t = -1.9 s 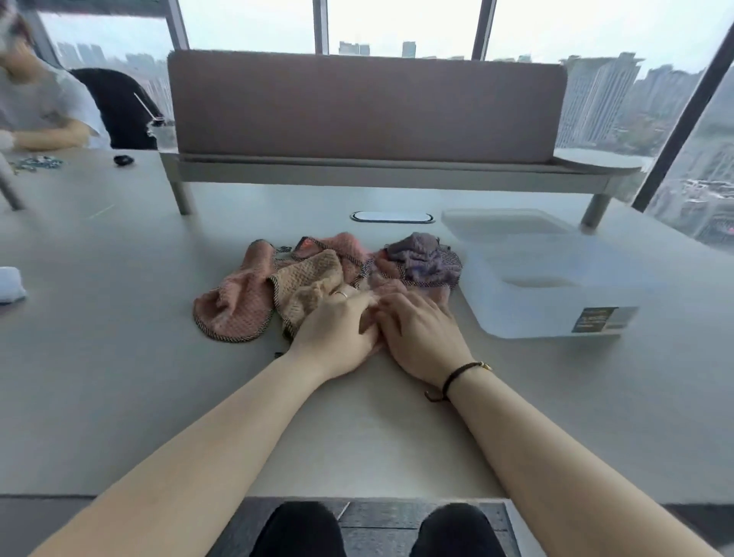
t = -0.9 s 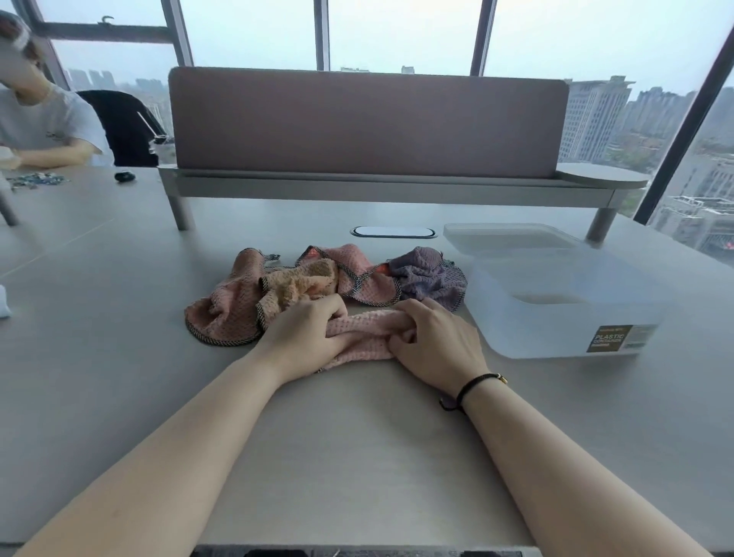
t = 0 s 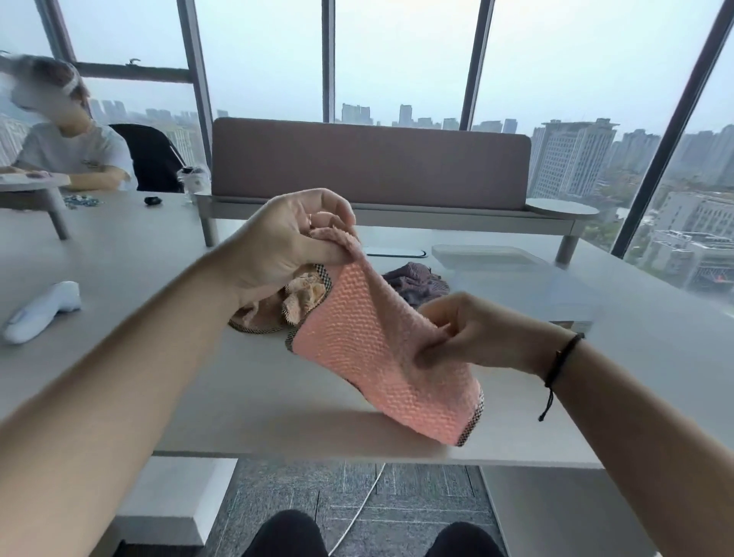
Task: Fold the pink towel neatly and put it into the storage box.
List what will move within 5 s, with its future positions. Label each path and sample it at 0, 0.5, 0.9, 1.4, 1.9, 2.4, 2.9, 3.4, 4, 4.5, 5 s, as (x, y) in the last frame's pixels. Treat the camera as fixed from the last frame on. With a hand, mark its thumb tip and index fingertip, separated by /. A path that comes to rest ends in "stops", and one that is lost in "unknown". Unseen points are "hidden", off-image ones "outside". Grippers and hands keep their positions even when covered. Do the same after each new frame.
pink towel with checkered trim: (381, 347) (372, 349) (375, 374) (373, 393) (375, 398) (376, 397) (377, 382) (377, 372) (375, 367) (374, 362) (391, 383)
left hand: (354, 260)/(353, 229) (334, 242)/(338, 204) (318, 282)/(313, 256) (298, 331)/(297, 310) (289, 365)/(303, 364) (294, 366)/(307, 371) (314, 376)/(321, 361) (326, 410)/(321, 405) (311, 370)/(310, 359) (332, 354)/(323, 354) (368, 353)/(360, 327)
right hand: (413, 364)/(419, 354) (433, 347)/(434, 346) (436, 302)/(443, 283) (426, 333)/(421, 329) (422, 368)/(431, 373) (436, 371)/(429, 370) (427, 370)/(428, 367) (419, 407)/(429, 408) (435, 375)/(439, 372) (417, 372)/(418, 353) (421, 376)/(423, 394)

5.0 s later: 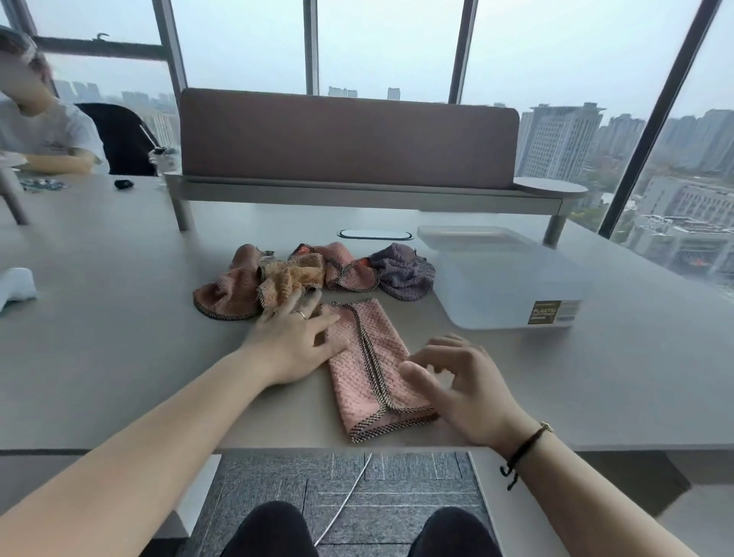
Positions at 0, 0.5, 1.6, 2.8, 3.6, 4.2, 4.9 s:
pink towel with checkered trim: (372, 368) (363, 358) (362, 348) (364, 347) (365, 339) (364, 334) (364, 326)
left hand: (348, 337)/(340, 311) (368, 354)/(359, 317) (337, 432)/(340, 387) (362, 396)/(358, 367) (348, 364)/(347, 343) (343, 328)/(337, 318) (343, 349)/(350, 325)
right hand: (401, 359)/(405, 378) (388, 383)/(367, 376) (399, 375)/(418, 390) (385, 368)/(394, 363) (395, 351)/(405, 361) (385, 329)/(401, 326) (389, 336)/(390, 326)

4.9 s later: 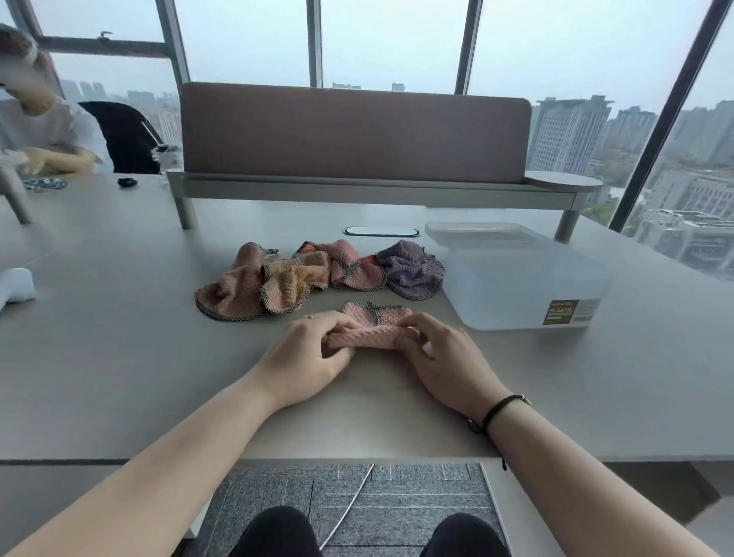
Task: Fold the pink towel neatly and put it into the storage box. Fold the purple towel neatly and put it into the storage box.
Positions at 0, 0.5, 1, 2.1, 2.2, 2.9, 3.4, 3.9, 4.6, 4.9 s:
pink towel with checkered trim: (372, 328) (377, 316) (375, 321) (478, 269) (474, 272) (472, 269) (471, 266) (471, 266) hidden hidden
purple towel with checkered trim: (411, 270) (411, 270) (411, 270) (411, 270) (411, 270) (411, 270) (405, 266) (366, 286) (376, 252) (354, 275)
left hand: (350, 352)/(357, 327) (362, 298)/(353, 302) (365, 301)/(350, 308) (482, 259)/(489, 253) (475, 262)/(484, 258) (448, 201)/(452, 208) (355, 293)/(351, 275) (356, 313)/(366, 279) (277, 211)/(288, 192) (244, 231)/(270, 193)
right hand: (398, 339)/(399, 327) (392, 301)/(405, 300) (396, 312)/(408, 315) (489, 283)/(485, 283) (486, 279)/(481, 284) (446, 215)/(440, 225) (379, 298)/(381, 290) (362, 291)/(377, 288) (445, 139)/(437, 167) (468, 147)/(468, 167)

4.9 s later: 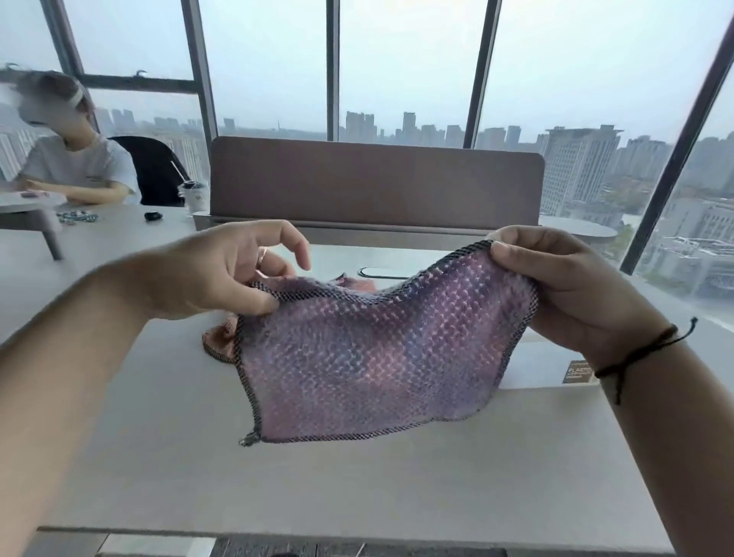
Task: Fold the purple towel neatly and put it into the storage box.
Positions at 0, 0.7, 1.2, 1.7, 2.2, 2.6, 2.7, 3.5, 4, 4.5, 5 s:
purple towel with checkered trim: (378, 354) (360, 427) (360, 436) (362, 438) (368, 416) (366, 413) (365, 413) (372, 398) (374, 394) (373, 393) (375, 411)
left hand: (276, 312)/(303, 278) (304, 348)/(300, 356) (292, 376)/(295, 377) (291, 392)/(289, 391) (299, 387)/(300, 380) (306, 406)/(289, 407) (308, 437)/(283, 429) (282, 406)/(294, 395) (306, 390)/(306, 386) (322, 382)/(299, 375) (347, 371)/(338, 349)
right hand: (494, 249)/(493, 268) (413, 349)/(412, 352) (432, 382)/(432, 383) (430, 402)/(431, 404) (435, 384)/(436, 383) (417, 455)/(430, 443) (423, 479)/(429, 457) (449, 447)/(440, 421) (441, 397)/(446, 397) (433, 392)/(433, 385) (404, 426)/(406, 431)

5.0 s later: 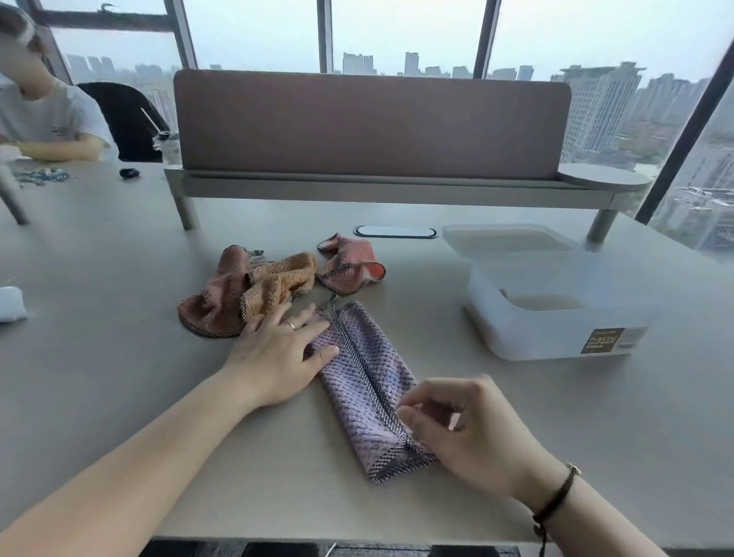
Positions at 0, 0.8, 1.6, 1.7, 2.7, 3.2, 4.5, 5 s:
purple towel with checkered trim: (369, 388) (366, 367) (366, 365) (368, 360) stops
left hand: (338, 345)/(329, 319) (366, 435)/(366, 344) (361, 456)/(348, 412) (364, 456)/(355, 408) (350, 387)/(346, 369) (350, 416)/(377, 392) (338, 377)/(339, 365) (351, 363)/(343, 342)
right hand: (401, 411)/(403, 417) (384, 418)/(382, 355) (406, 402)/(409, 407) (408, 391)/(423, 404) (399, 379)/(412, 362) (401, 385)/(402, 386) (401, 381)/(404, 377) (398, 370)/(403, 351)

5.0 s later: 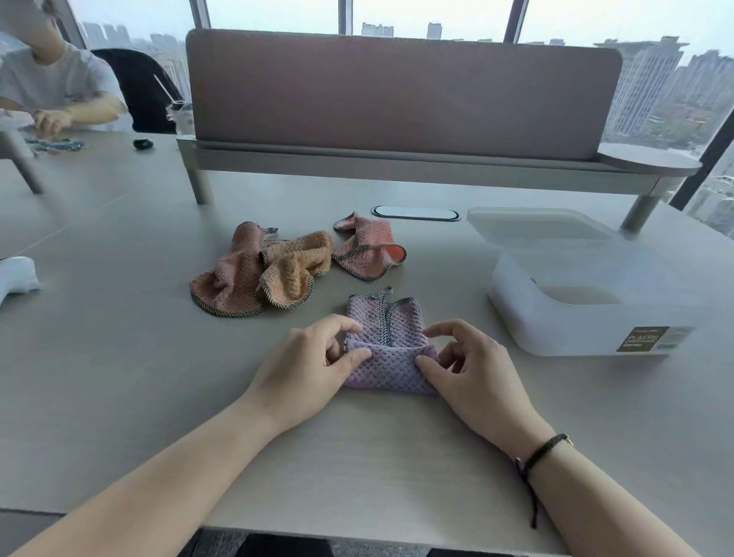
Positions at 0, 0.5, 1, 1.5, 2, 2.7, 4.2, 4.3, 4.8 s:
purple towel with checkered trim: (388, 346) (390, 344) (386, 347) (383, 340) (381, 349) (389, 348) (395, 328) (400, 324) (539, 255)
left hand: (369, 351)/(360, 329) (373, 403)/(388, 364) (352, 381)/(376, 345) (360, 340)/(353, 329) (360, 350)/(347, 340) (359, 372)/(369, 340) (386, 300)/(373, 289) (393, 294)/(379, 282) (538, 213)/(525, 201)
right hand: (418, 361)/(424, 341) (414, 369)/(419, 353) (411, 377)/(419, 368) (405, 335)/(418, 330) (399, 346)/(419, 332) (403, 377)/(404, 343) (411, 336)/(439, 347) (415, 336)/(443, 350) (553, 284)/(592, 261)

